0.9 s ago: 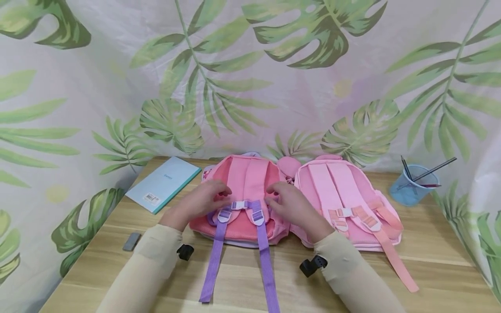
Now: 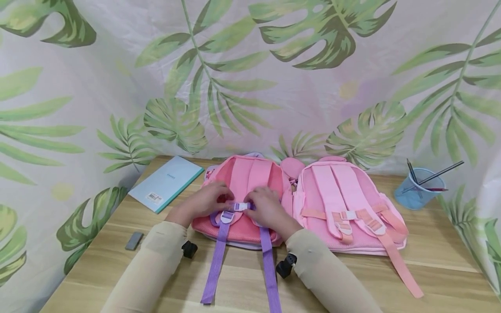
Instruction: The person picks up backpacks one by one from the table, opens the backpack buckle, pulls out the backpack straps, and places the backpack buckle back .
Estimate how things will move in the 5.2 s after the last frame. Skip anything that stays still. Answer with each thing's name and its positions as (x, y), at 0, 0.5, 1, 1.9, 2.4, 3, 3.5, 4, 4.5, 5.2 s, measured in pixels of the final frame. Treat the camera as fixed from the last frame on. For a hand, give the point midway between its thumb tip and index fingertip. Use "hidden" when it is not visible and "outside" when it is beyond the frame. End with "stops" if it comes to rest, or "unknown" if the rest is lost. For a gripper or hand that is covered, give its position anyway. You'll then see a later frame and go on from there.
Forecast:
right hand: (236, 207) (236, 205) (236, 204) (241, 203) (242, 200) (248, 207) (246, 204) (237, 204) (234, 201) (235, 194)

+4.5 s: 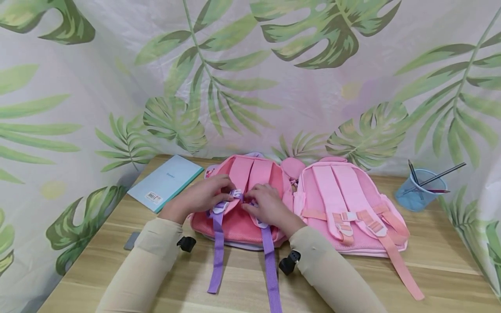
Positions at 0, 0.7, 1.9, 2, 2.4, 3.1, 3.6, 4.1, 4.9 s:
right hand: (234, 202) (235, 195) (231, 191) stops

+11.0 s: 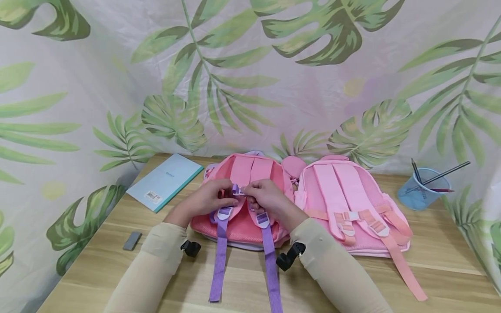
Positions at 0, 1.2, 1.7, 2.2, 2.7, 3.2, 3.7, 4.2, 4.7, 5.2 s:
left hand: (226, 201) (229, 193) (230, 187) (228, 187) (229, 190) (228, 188) (230, 189) (231, 192) (231, 202) (232, 207)

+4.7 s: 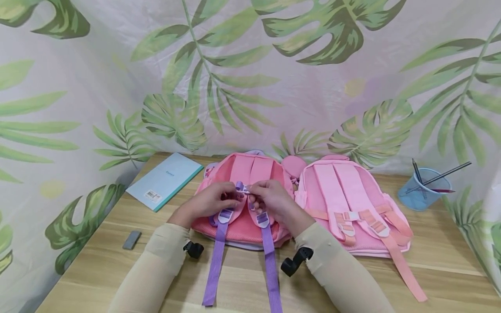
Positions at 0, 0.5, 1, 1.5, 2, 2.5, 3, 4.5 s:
left hand: (231, 202) (232, 206) (233, 187) (237, 187) (235, 186) (235, 187) (236, 189) (238, 194)

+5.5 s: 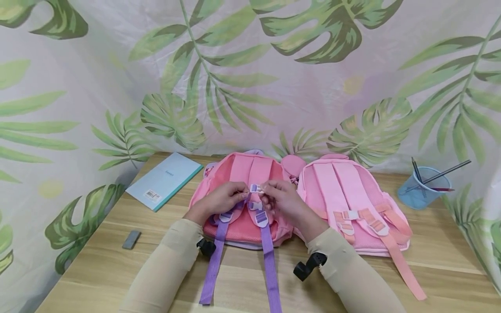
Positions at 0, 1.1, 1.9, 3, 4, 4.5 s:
left hand: (239, 197) (241, 197) (241, 203) (242, 205) (246, 200) (265, 195)
right hand: (253, 189) (261, 189) (274, 200) (280, 213) (294, 205) (320, 199)

